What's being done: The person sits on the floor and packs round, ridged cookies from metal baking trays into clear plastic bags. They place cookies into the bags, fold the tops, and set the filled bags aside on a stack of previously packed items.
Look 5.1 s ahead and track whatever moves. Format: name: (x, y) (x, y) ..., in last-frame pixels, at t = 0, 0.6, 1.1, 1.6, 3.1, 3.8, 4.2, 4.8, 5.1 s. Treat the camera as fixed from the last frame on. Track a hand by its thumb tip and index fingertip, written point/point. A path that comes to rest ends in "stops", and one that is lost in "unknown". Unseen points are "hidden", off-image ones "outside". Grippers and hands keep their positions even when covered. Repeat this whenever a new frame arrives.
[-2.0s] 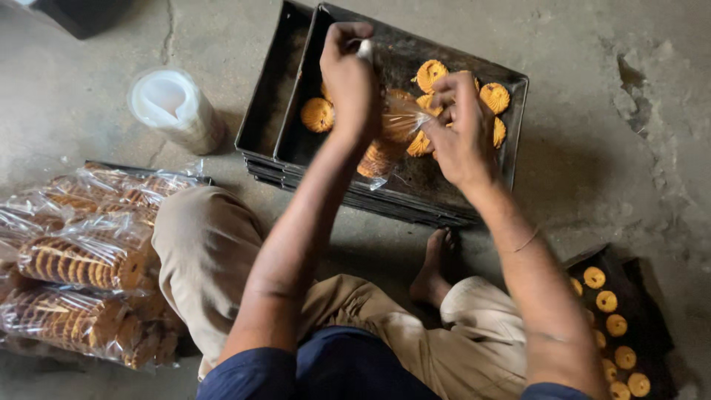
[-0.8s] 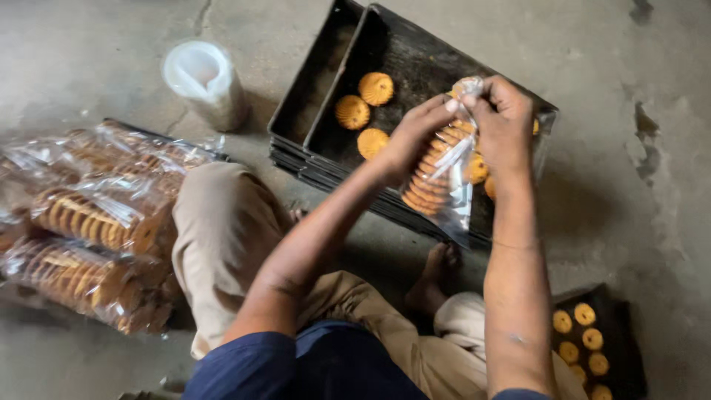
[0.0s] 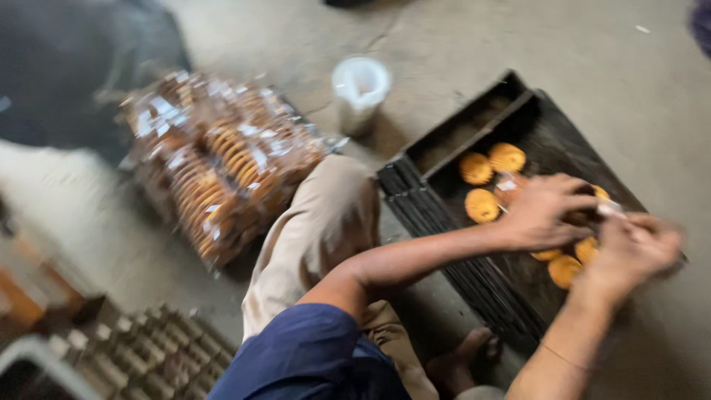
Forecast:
clear bag of stacked cookies: (533, 200) (524, 255) (550, 246) (499, 213) (156, 121) stops
clear plastic cookie bag: hidden hidden hidden hidden hidden (497, 219) (474, 196) (516, 230) (531, 241)
left hand: (583, 230)/(596, 200) (543, 244)/(556, 230) (576, 227)/(569, 220) (508, 168)/(521, 163) (400, 68)/(394, 61) (579, 192)/(592, 190) (572, 78)/(571, 77) (544, 214)/(603, 193) (541, 191)/(546, 187)
right hand: (610, 216)/(623, 221) (561, 255)/(579, 257) (574, 275)/(601, 277) (515, 242)/(537, 218) (451, 219)/(455, 213) (540, 218)/(545, 221) (422, 250)/(425, 245) (559, 223)/(617, 203) (564, 230)/(569, 221)

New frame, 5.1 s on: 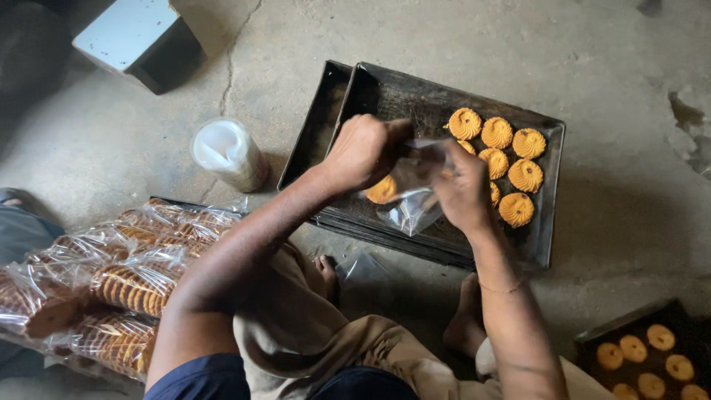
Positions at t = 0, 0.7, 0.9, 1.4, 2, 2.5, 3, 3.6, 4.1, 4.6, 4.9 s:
clear plastic cookie bag: (413, 189) (408, 182) (412, 143) (431, 120) (423, 172) (350, 158) (334, 154) (325, 145) (335, 130) (339, 128) (328, 134)
round ridged cookie: (515, 209) (515, 209) (515, 209) (515, 209) (515, 209) (515, 209) (515, 209) (515, 204) (525, 137) (492, 122) (505, 132)
left hand: (394, 142)/(395, 137) (405, 162)/(410, 143) (395, 133)/(388, 130) (399, 156)/(419, 125) (409, 176)/(420, 148) (339, 123)/(350, 110) (318, 119)/(326, 112) (301, 114)/(314, 105) (319, 96)/(326, 91) (324, 96)/(334, 88) (317, 95)/(325, 90)
right hand: (427, 164)/(427, 154) (409, 156)/(415, 146) (443, 147)/(445, 135) (392, 147)/(396, 132) (396, 212)/(400, 207) (429, 310)/(431, 308) (412, 326)/(414, 323) (508, 212)/(530, 195) (523, 158)/(535, 132) (484, 140)/(501, 115) (495, 149)/(514, 125)

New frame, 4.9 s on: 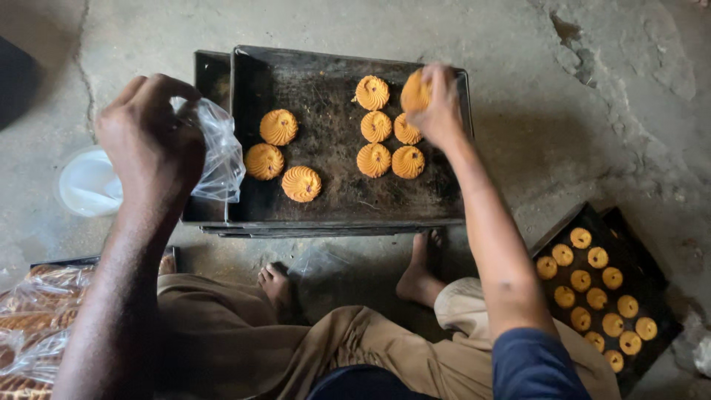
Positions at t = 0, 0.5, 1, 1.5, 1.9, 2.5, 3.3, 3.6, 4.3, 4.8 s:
clear plastic cookie bag: (216, 150) (233, 152) (256, 146) (286, 149) (305, 144) (345, 161) (312, 119) (314, 108) (337, 147) (236, 140)
round ridged cookie: (416, 92) (406, 156) (403, 195) (432, 175) (435, 168) (377, 191) hidden hidden hidden hidden
left hand: (184, 106)/(192, 99) (195, 121)/(200, 99) (224, 116)/(239, 86) (250, 112)/(273, 87) (273, 108)/(299, 81) (349, 109)/(357, 94) (362, 108)/(367, 93) (370, 102)/(379, 87) (311, 76)/(311, 73) (187, 88)/(187, 69)
right hand: (410, 112)/(422, 84) (403, 170)/(415, 129) (407, 233)/(404, 182) (458, 194)/(439, 159) (454, 191)/(442, 155) (366, 201)/(375, 146) (340, 154)/(334, 132) (340, 149)/(338, 136) (357, 129)/(358, 125) (371, 172)/(385, 152)

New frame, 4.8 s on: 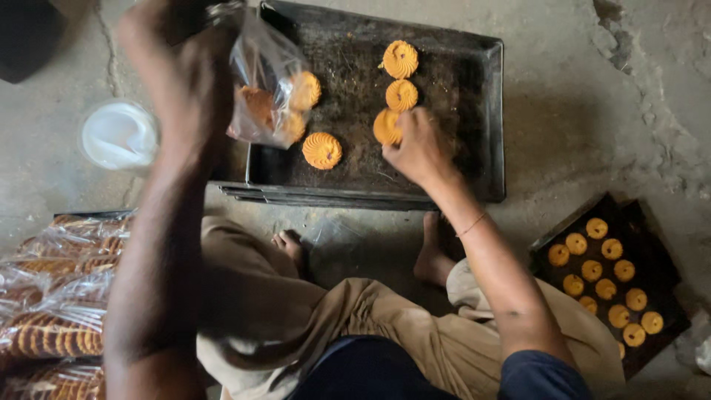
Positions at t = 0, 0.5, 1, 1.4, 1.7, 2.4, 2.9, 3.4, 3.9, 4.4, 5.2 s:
clear plastic cookie bag: (267, 87) (222, 73) (203, 75) (214, 89) (209, 86) (262, 94) (313, 97) (354, 113) (334, 118) (356, 128) (483, 119)
round ridged cookie: (389, 127) (394, 50) (295, 89) (277, 127) (314, 132) (321, 166) (396, 106) (372, 86) hidden hidden hidden
left hand: (223, 27)/(224, 7) (153, 7)/outside (140, 13)/outside (138, 27)/(134, 29) (141, 28)/(137, 28) (223, 29)/(222, 17) (294, 36)/(296, 22) (340, 50)/(349, 35) (340, 24)/(350, 15) (363, 55)/(378, 48) (497, 208)/(504, 198)
right hand: (390, 140)/(406, 120) (390, 67)/(410, 34) (305, 98)/(287, 73) (268, 138)/(270, 128) (308, 151)/(312, 114) (322, 170)/(333, 126) (376, 136)/(406, 80) (361, 111)/(396, 60) (367, 106)/(362, 97) (379, 119)/(373, 116) (463, 157)/(464, 129)

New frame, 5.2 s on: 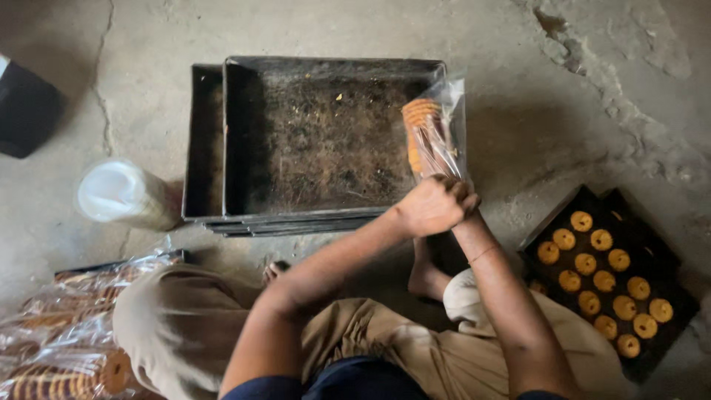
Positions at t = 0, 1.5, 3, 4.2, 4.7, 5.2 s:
clear plastic cookie bag: (435, 131) (425, 115) (406, 161) (380, 172) (384, 171) (370, 149)
left hand: (459, 209)/(464, 199) (393, 48)/(403, 39) (387, 124)/(397, 110) (377, 154)/(372, 139) (390, 143)/(391, 127) (333, 83)/(337, 95)
right hand: (427, 168)/(424, 143) (455, 144)/(452, 143) (386, 87)/(393, 89) (398, 149)/(396, 147) (401, 140)/(411, 131) (385, 184)/(406, 134)

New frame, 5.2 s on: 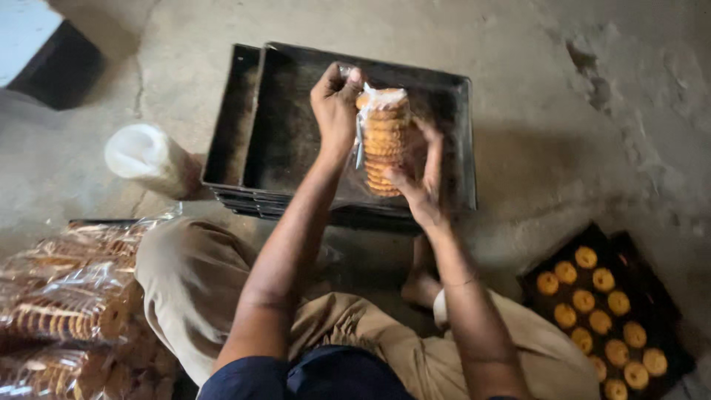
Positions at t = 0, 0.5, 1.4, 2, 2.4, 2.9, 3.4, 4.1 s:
clear plastic cookie bag: (384, 139) (134, 173) hidden hidden hidden hidden hidden hidden
empty clear plastic bag: hidden hidden (311, 275) (284, 246) (366, 170) (373, 122) (399, 138) (349, 179)
left hand: (359, 73)/(361, 85) (131, 179)/(115, 165) unknown
right hand: (393, 171)/(420, 128) (285, 186)/(297, 156) (316, 252)/(317, 252) (316, 231)/(316, 229) (385, 141)/(390, 153) (420, 106)/(421, 117) (435, 118)/(436, 121) (380, 116)/(391, 118)

